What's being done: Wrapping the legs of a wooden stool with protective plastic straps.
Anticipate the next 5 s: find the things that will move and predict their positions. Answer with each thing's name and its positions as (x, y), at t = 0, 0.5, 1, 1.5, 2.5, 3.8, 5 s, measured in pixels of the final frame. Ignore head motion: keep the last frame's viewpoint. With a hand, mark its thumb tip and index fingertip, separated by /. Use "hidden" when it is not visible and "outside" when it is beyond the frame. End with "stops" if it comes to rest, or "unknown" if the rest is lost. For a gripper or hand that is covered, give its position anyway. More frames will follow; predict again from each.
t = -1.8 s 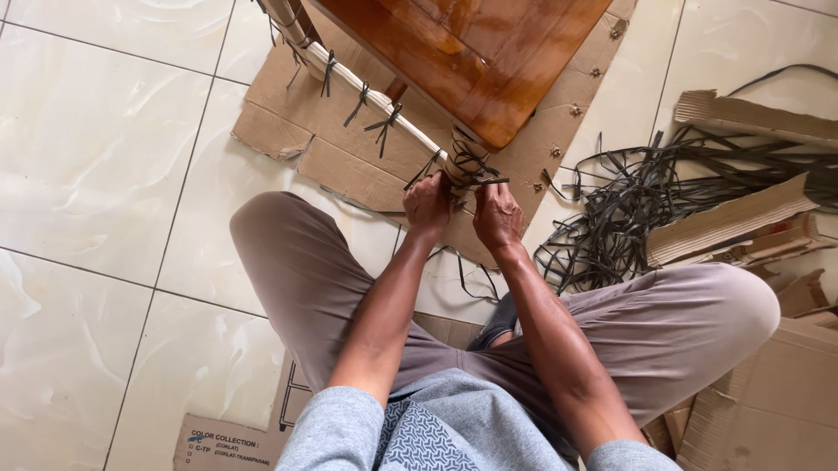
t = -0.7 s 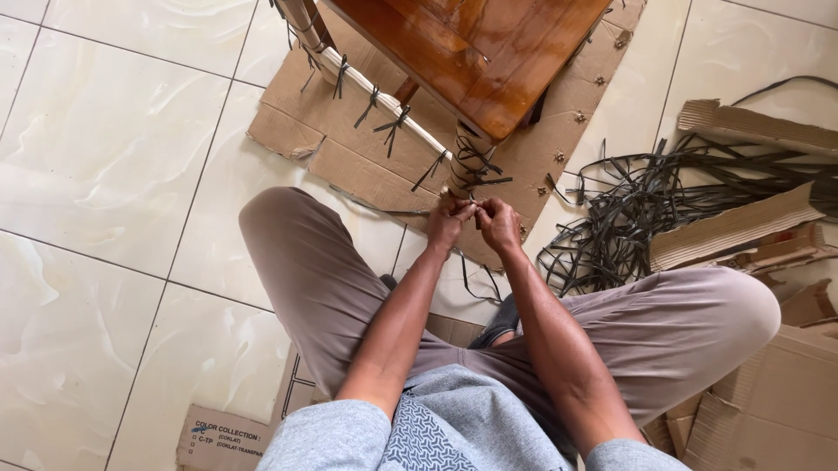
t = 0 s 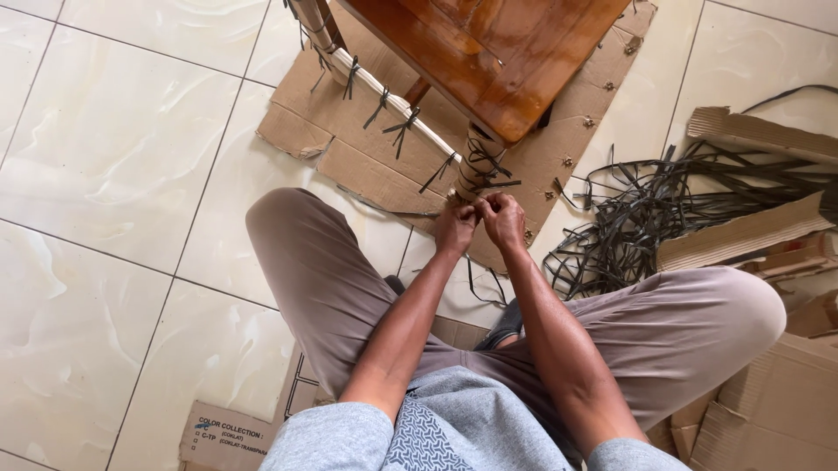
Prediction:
black plastic strap: (477, 200) (474, 200) (473, 199) (470, 200) (471, 198) (479, 203) (489, 219)
left hand: (476, 213)/(476, 210) (478, 211)/(473, 205) (473, 201)/(468, 204) (467, 203)/(468, 198) (471, 198)/(470, 199) (477, 207)/(471, 206) (492, 222)/(490, 223)
right hand: (480, 206)/(483, 204) (476, 205)/(478, 200) (477, 203)/(475, 201) (475, 203)/(474, 199) (478, 205)/(476, 199) (484, 210)/(484, 209) (503, 213)/(500, 214)

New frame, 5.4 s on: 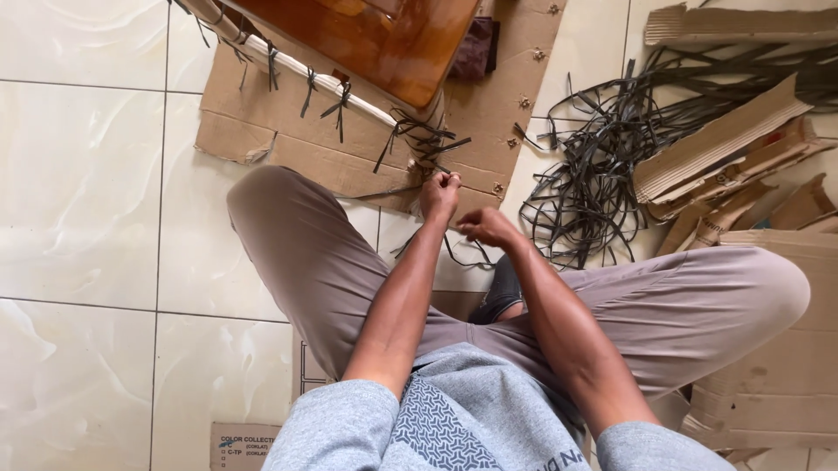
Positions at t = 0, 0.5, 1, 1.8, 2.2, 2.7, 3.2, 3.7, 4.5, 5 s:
black plastic strap: (445, 183) (466, 190) (467, 161) (453, 172) (447, 161) (442, 169) (442, 165) (435, 167) (428, 172) (432, 177)
left hand: (457, 180)/(458, 183) (467, 183)/(468, 189) (421, 164)/(425, 171) (449, 170)/(448, 183) (407, 153)/(409, 151) (415, 151)/(420, 145) (412, 160)/(408, 158) (414, 164)/(413, 166) (436, 175)/(431, 175) (435, 189)/(431, 186)
right hand: (460, 230)/(458, 225) (472, 195)/(471, 205) (519, 153)/(512, 167) (467, 176)/(470, 182) (515, 112)/(516, 122) (470, 110)/(476, 118) (455, 134)/(461, 141) (447, 173)/(445, 166) (432, 196)/(432, 198) (431, 176)/(430, 168)

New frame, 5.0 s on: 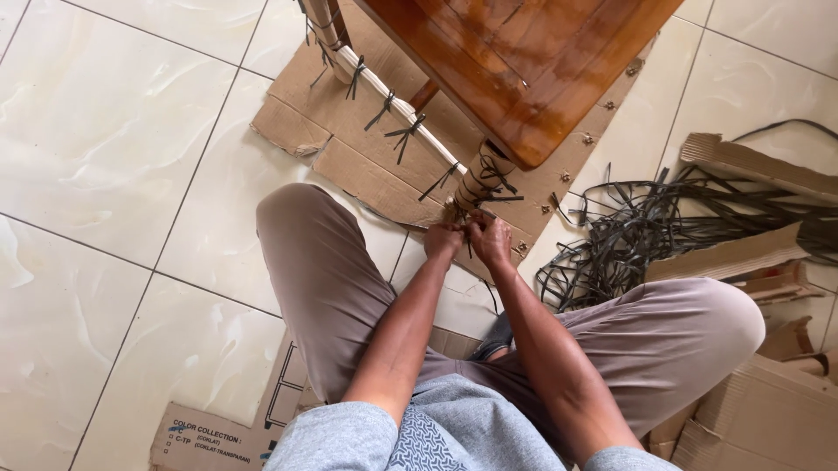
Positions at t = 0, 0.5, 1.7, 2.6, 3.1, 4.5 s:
left hand: (464, 236)/(461, 232) (460, 231)/(458, 230) (469, 221)/(466, 220) (463, 228)/(461, 221) (442, 232)/(441, 231) (474, 224)/(464, 227)
right hand: (469, 225)/(469, 216) (471, 224)/(466, 218) (472, 228)/(470, 225) (475, 232)/(472, 226) (493, 225)/(491, 223) (475, 225)/(473, 219)

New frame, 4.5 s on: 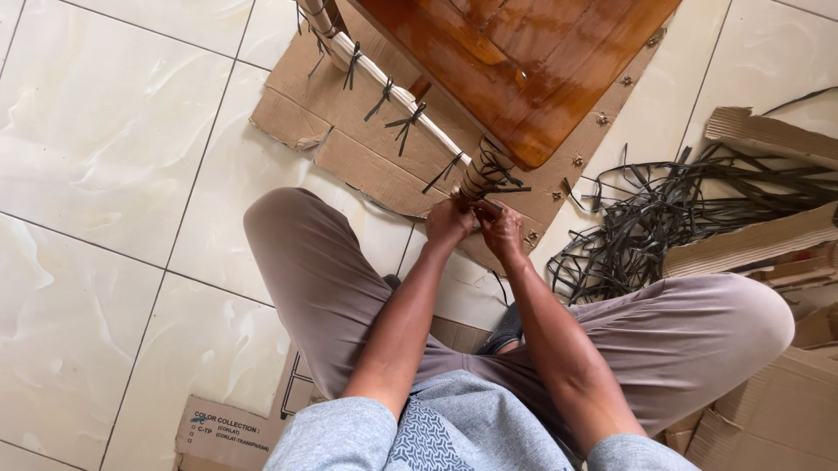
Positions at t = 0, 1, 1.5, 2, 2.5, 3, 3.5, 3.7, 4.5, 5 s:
black plastic strap: (474, 207) (475, 206) (475, 205) (473, 207) (474, 205) (474, 205) (478, 209) (476, 209) (473, 205) (468, 227)
left hand: (474, 211)/(464, 215) (475, 202)/(465, 206) (471, 205)/(464, 209) (472, 208)/(468, 208) (464, 210)/(463, 212) (456, 195)/(456, 198) (479, 207)/(475, 212) (477, 207)/(475, 212) (456, 197)/(451, 191) (447, 156)/(444, 135)
right hand: (476, 212)/(473, 205) (475, 209)/(480, 208) (475, 212)/(474, 207) (475, 217)/(471, 209) (476, 213)/(477, 208) (485, 216)/(489, 221) (477, 226)/(481, 228) (475, 228)/(479, 231) (483, 220)/(483, 218) (529, 166)/(530, 163)

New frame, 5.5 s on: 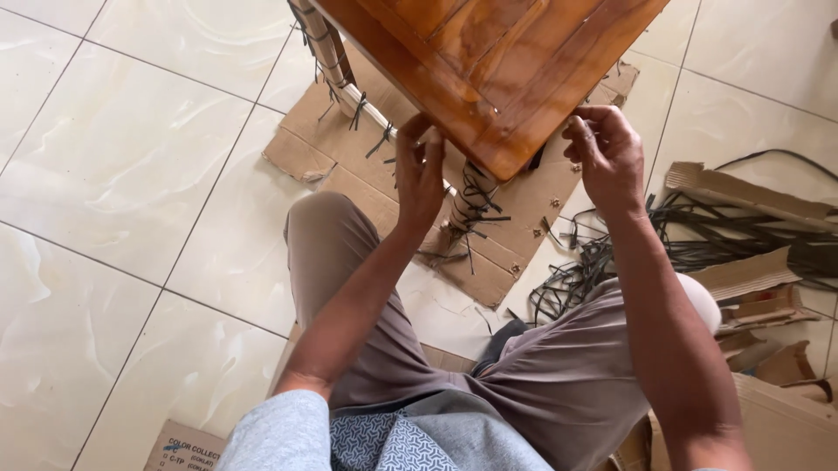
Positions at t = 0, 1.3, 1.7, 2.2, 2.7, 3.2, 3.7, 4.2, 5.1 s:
glossy wooden chair: (487, 55) outside outside (459, 27) (444, 35) (437, 18) (437, 22) (449, 34) (465, 48)
folded maroon cloth: (534, 160) (534, 160) (534, 160) (534, 160) (534, 160) (534, 160) (534, 160) (534, 160) (449, 215)
flat cardboard base sheet: (445, 183) (442, 169) (427, 169) (426, 211) (419, 201) (429, 193) (424, 218) (427, 232) (461, 233)
left hand: (433, 131)/(425, 118) (389, 109)/(370, 61) (333, 143)/(336, 97) (379, 199)/(348, 178) (337, 183)/(302, 172) (292, 119)/(263, 119) (241, 100)/(238, 78) (290, 119)/(245, 105) (436, 244)/(439, 206)
right hand: (575, 123)/(575, 114) (549, 63)/(553, 43) (672, 34)/(650, 33) (703, 30)/(682, 0) (674, 39)/(647, 21) (651, 84)/(616, 80) (612, 184)/(610, 182) (602, 190)/(595, 194) (674, 181)/(629, 177)

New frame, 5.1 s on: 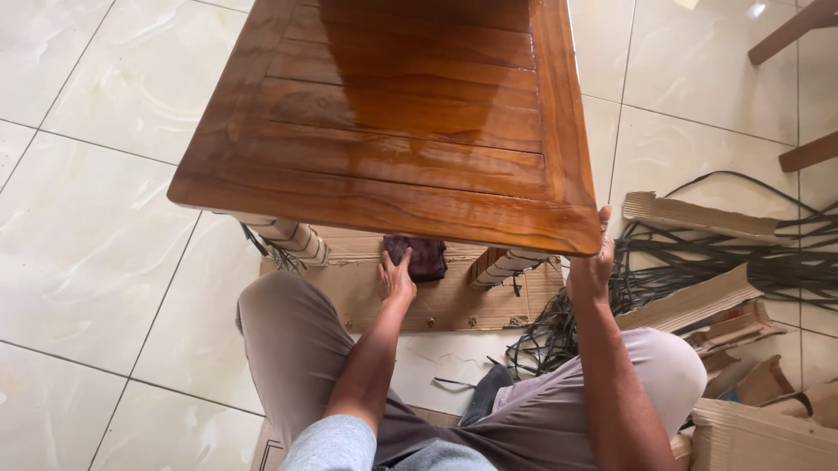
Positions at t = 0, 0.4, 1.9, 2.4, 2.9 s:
glossy wooden chair: (403, 118) (408, 109) (435, 108) (434, 103) (471, 82)
folded maroon cloth: (416, 258) (437, 252) hidden hidden hidden
left hand: (409, 285)/(408, 248) (443, 263)/(424, 250) (484, 347)/(486, 341) unknown
right hand: (611, 217)/(573, 215) (624, 219)/(580, 217) (659, 231)/(610, 217) (657, 256)/(632, 234) (635, 261)/(623, 240)

